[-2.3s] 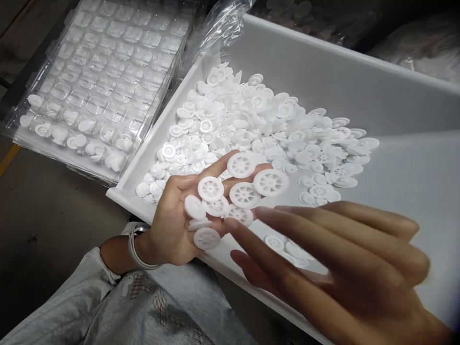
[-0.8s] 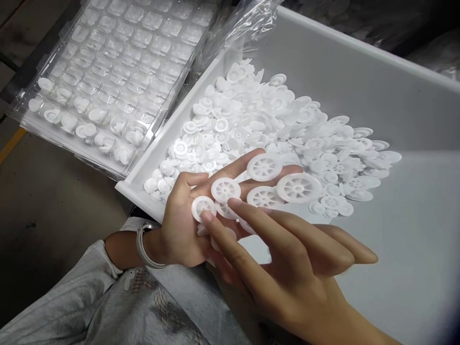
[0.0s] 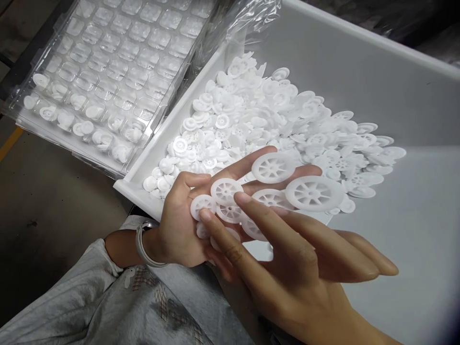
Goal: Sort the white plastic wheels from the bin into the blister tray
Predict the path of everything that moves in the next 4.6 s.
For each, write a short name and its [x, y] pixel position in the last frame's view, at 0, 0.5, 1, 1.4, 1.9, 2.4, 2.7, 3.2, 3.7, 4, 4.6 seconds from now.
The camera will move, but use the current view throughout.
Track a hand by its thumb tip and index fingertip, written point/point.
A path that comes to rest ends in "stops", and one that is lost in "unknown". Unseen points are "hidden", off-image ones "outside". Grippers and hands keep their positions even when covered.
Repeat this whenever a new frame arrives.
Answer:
handful of white plastic wheels: [252, 196] [242, 192] [236, 194] [236, 192] [232, 189] [234, 191] [235, 192] [235, 184] [237, 187] [236, 188] [235, 181]
white plastic wheel: hidden [222, 230] [219, 241] [226, 241] [222, 227] [227, 228] [226, 228] [220, 229] [214, 230] [212, 229] hidden
left hand: [215, 173]/[284, 148] [210, 169]/[247, 145] [218, 170]/[268, 141] [226, 168]/[276, 140] [213, 167]/[257, 134] [213, 166]/[260, 133] [213, 167]/[257, 137] [214, 164]/[253, 138] [214, 166]/[254, 140] [222, 168]/[246, 138] [217, 166]/[249, 135]

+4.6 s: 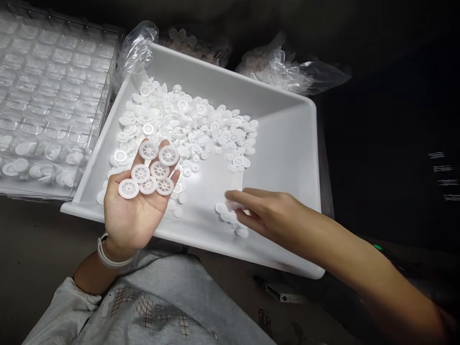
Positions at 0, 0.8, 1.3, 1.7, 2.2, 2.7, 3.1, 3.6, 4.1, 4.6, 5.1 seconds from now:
left hand: [137, 164]/[149, 139] [137, 164]/[154, 139] [136, 174]/[148, 138] [139, 178]/[150, 137] [141, 179]/[153, 136] [141, 176]/[155, 139] stops
right hand: [237, 211]/[230, 213] [169, 196]/[158, 192] [174, 213]/[159, 209] unknown

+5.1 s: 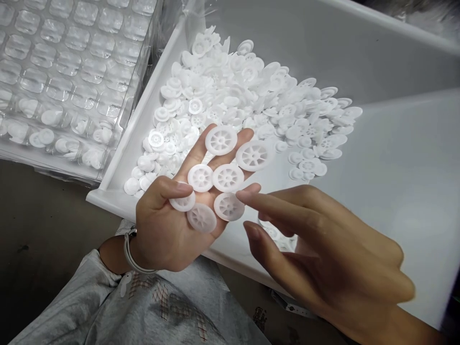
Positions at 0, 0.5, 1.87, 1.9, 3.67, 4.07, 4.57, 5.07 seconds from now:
handful of white plastic wheels: [218, 179] [219, 180] [220, 181] [220, 182] hidden [283, 245] [279, 252] [274, 248]
left hand: [194, 176]/[221, 117] [195, 172]/[224, 122] [198, 173]/[221, 126] [197, 173]/[221, 126] unknown

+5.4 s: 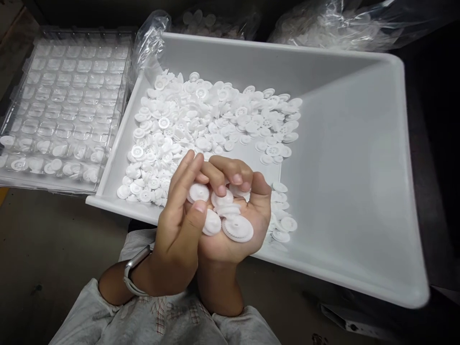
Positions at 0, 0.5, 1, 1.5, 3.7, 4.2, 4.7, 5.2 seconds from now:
handful of white plastic wheels: [222, 207] [223, 208] [233, 233] [256, 242] hidden hidden [271, 235] [275, 208]
left hand: [203, 198]/[200, 156] [222, 232]/[239, 211] [242, 249]/[237, 230] [250, 265]/[258, 230] [84, 94]/[86, 96] [105, 103]/[106, 103] [100, 137]/[105, 130] [105, 141]/[108, 138]
right hand: [261, 170]/[244, 194] [264, 170]/[248, 192] [266, 177]/[255, 207] [303, 190]/[279, 223] unknown

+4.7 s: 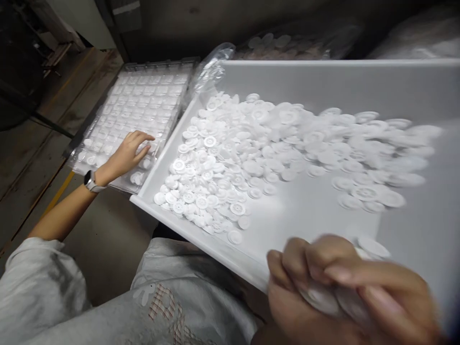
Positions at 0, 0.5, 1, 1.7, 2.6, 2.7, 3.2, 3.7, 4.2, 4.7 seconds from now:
handful of white plastic wheels: [334, 301] [346, 268] [335, 261] [339, 266] [251, 224] [255, 223] [262, 233] [262, 235] [303, 264] [302, 295]
left hand: [149, 147]/[154, 141] [153, 152]/[155, 148] [154, 141]/[152, 143] [150, 144]/[152, 141] [227, 240]/[236, 236] [228, 238]/[241, 237] [223, 241]/[245, 248] [224, 239]/[242, 237] [245, 212]/[252, 205] [363, 303]/[358, 313]
right hand: [350, 276]/[343, 281] [393, 252]/[370, 222] [385, 248]/[362, 222] [387, 253]/[368, 232] [267, 204]/[263, 186] [270, 203]/[269, 189] [285, 214]/[286, 208] [287, 215]/[287, 209] [315, 234]/[337, 253] [297, 252]/[306, 280]

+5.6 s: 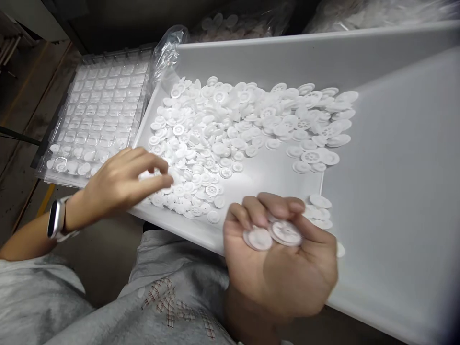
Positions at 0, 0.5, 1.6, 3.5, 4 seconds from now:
handful of white plastic wheels: [272, 233] [231, 226] [222, 216] [222, 217] hidden
left hand: [164, 183]/[170, 181] [208, 250]/[216, 255] [189, 218]/[198, 218] [211, 233]/[222, 198] [174, 207]/[208, 166]
right hand: [295, 212]/[295, 212] [256, 199]/[251, 199] [264, 201]/[237, 171] [265, 203]/[232, 170] [197, 216]/[180, 166]

